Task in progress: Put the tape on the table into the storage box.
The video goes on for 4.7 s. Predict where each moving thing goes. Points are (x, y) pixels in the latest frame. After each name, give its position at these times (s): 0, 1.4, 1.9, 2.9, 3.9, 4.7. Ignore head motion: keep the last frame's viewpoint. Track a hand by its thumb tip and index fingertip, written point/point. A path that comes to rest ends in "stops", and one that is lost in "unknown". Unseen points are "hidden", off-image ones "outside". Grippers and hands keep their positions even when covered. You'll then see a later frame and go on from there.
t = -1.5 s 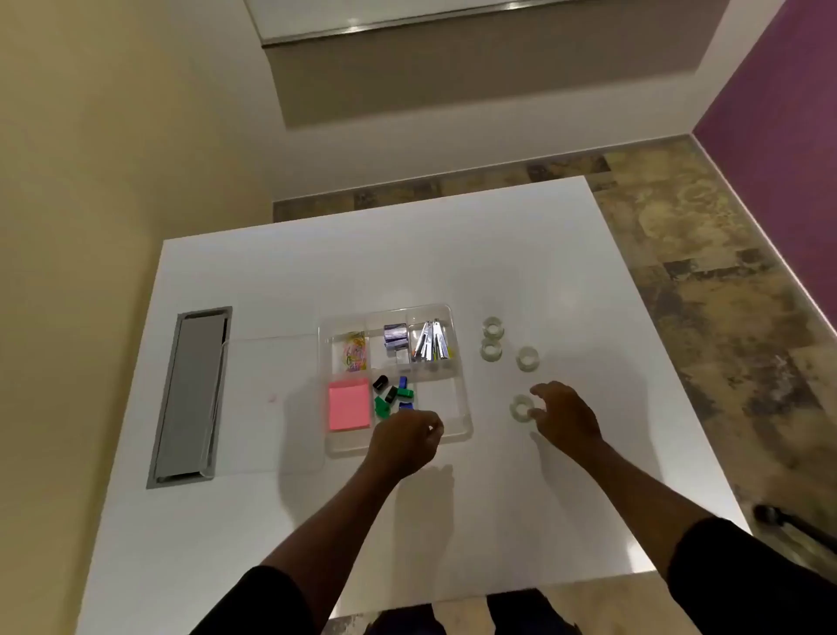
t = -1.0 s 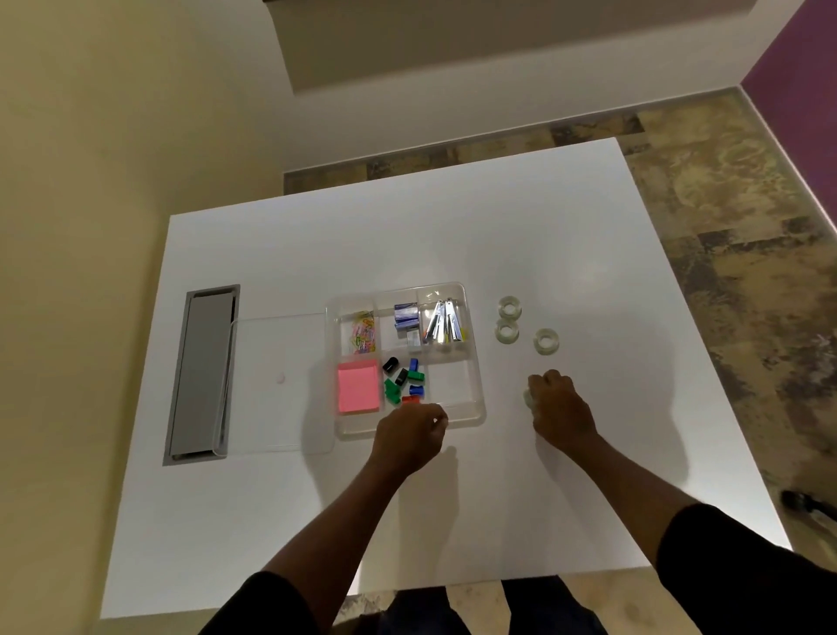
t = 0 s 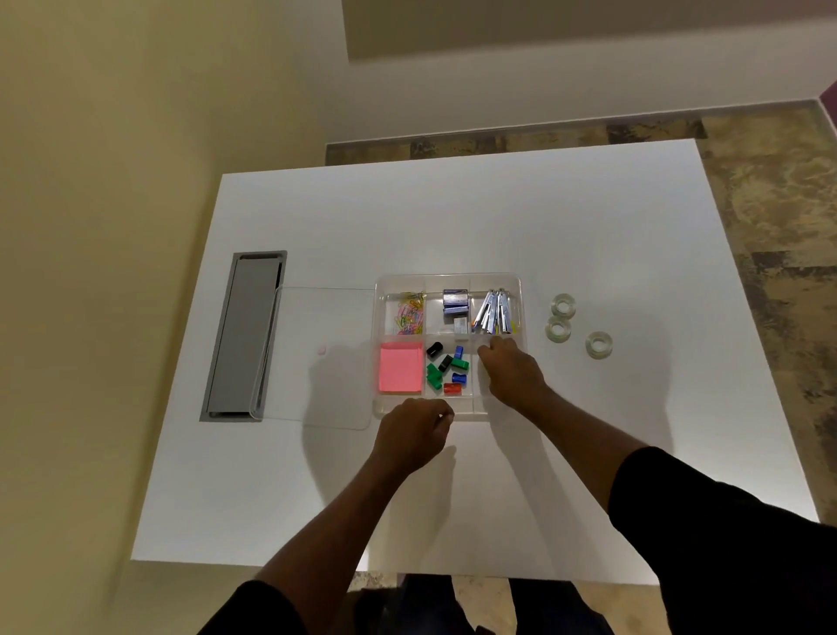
clear tape roll: (558, 329) (558, 329) (558, 329) (558, 329) hidden (511, 354)
left hand: (447, 410)/(446, 412) (464, 414)/(466, 408) (464, 412)/(466, 403) (455, 416)/(458, 384) (464, 405)/(466, 379) (459, 401)/(461, 375)
right hand: (492, 376)/(485, 354) (598, 378)/(589, 365) (532, 361)/(526, 335) (526, 351)/(516, 334) (563, 362)/(546, 342) (513, 364)/(510, 337)

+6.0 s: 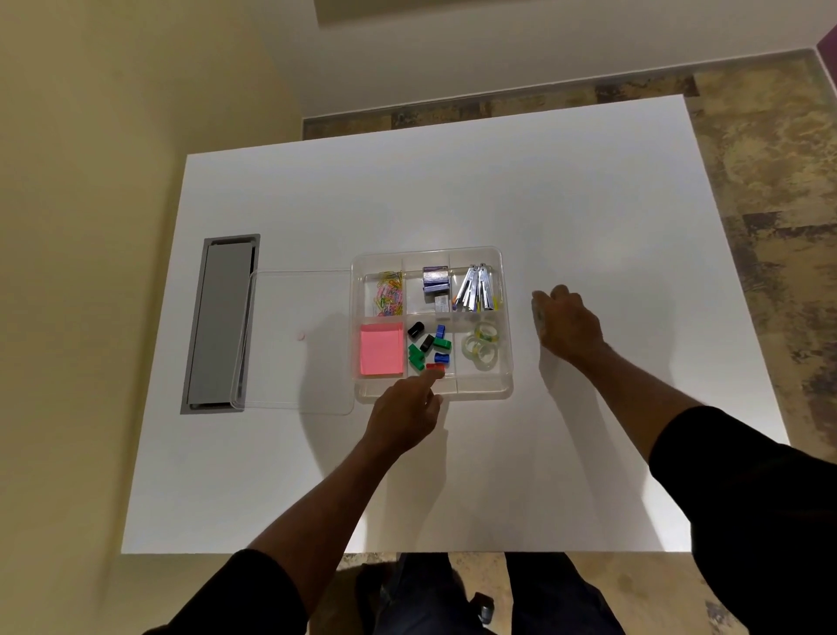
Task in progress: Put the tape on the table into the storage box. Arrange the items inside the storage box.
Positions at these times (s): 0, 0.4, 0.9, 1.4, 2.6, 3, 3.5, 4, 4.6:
clear tape roll: (538, 309) (533, 335) (488, 349) (486, 351) hidden hidden hidden hidden hidden
left hand: (441, 397)/(443, 366) (445, 390)/(446, 363) (452, 392)/(451, 366) (445, 393)/(444, 367) (455, 400)/(455, 360) (454, 396)/(456, 358) (452, 397)/(455, 357) (454, 399)/(455, 358) (472, 397)/(467, 356)
right hand: (546, 328)/(545, 311) (528, 346)/(532, 325) (482, 365)/(489, 334) (495, 356)/(496, 341) (462, 342)/(463, 323) (476, 336)/(472, 316) (493, 353)/(500, 358) (483, 356)/(476, 346) (483, 350)/(468, 336)

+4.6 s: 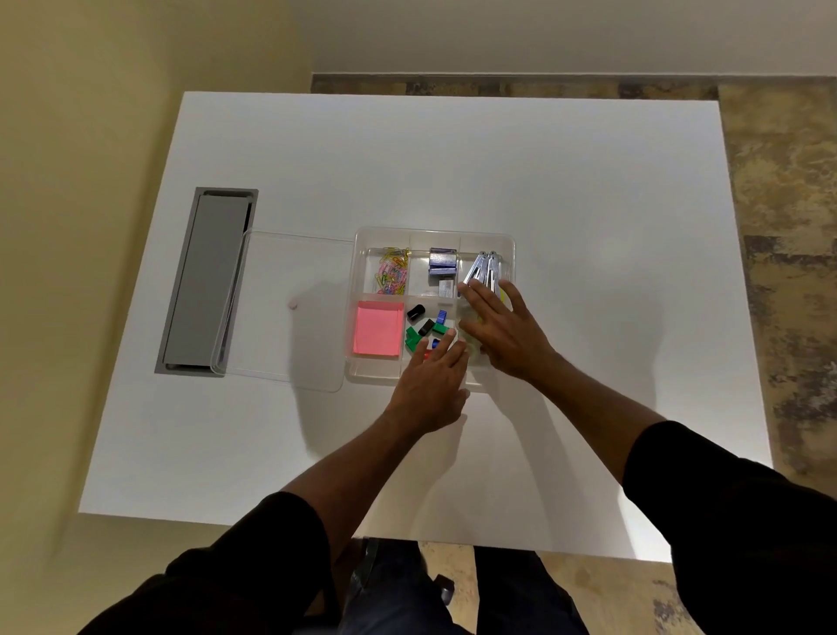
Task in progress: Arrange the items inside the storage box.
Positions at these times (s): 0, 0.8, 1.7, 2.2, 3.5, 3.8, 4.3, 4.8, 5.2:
left hand: (468, 389)/(468, 346) (466, 392)/(467, 350) (431, 396)/(448, 345) (437, 393)/(449, 347) (445, 375)/(454, 337) stops
right hand: (484, 342)/(471, 325) (502, 344)/(479, 309) (461, 371)/(484, 355) (461, 365)/(479, 356) (488, 323)/(481, 318) (507, 330)/(511, 315) (507, 337)/(502, 327) (496, 351)/(493, 343) (484, 359)/(474, 348)

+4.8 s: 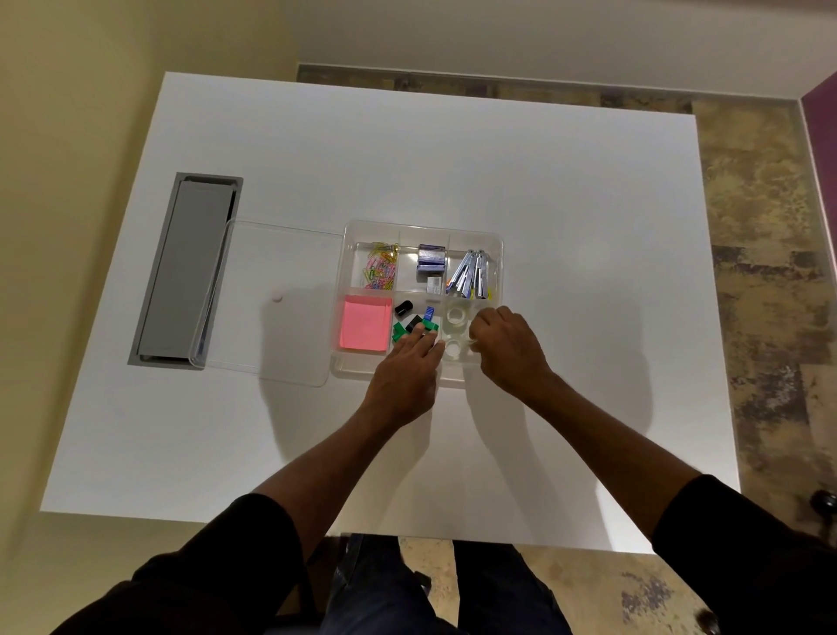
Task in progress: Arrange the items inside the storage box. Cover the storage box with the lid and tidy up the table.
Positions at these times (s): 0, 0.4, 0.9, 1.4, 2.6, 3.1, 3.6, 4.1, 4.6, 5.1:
clear plastic box lid: (275, 300) (275, 300) (275, 300) (275, 300) (275, 300) (275, 300) (275, 300) (268, 307) (220, 289) (270, 218)
left hand: (432, 371)/(440, 339) (432, 372)/(440, 340) (429, 377)/(437, 342) (431, 374)/(438, 339) (429, 375)/(437, 338) (318, 352)/(312, 329) (207, 362)/(184, 342) (188, 336)/(196, 347) (112, 267)/(143, 272) (206, 253)/(208, 243)
right hand: (482, 349)/(480, 340) (470, 356)/(461, 345) (474, 346)/(469, 339) (466, 352)/(466, 327) (470, 346)/(468, 328) (353, 337)/(350, 322) (301, 389)/(291, 369) (292, 390)/(290, 355) (257, 344)/(243, 306) (333, 222)/(330, 213)

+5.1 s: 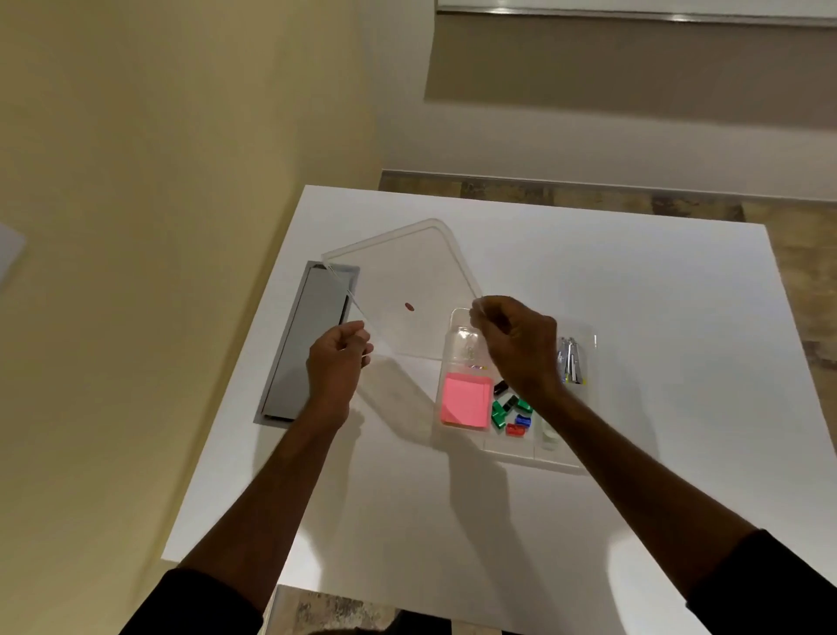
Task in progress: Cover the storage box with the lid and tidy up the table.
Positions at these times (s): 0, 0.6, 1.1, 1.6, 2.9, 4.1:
clear plastic box lid: (409, 306) (513, 353) (517, 371) (514, 377) stops
left hand: (364, 334)/(362, 325) (434, 361)/(428, 353) (448, 382)/(438, 373) (443, 387)/(435, 379) (513, 385)/(473, 336) (503, 354)/(469, 309)
right hand: (479, 316)/(477, 308) (600, 377)/(607, 358) (596, 395)/(604, 384) (595, 400)/(604, 391) (537, 382)/(584, 343) (545, 361)/(577, 319)

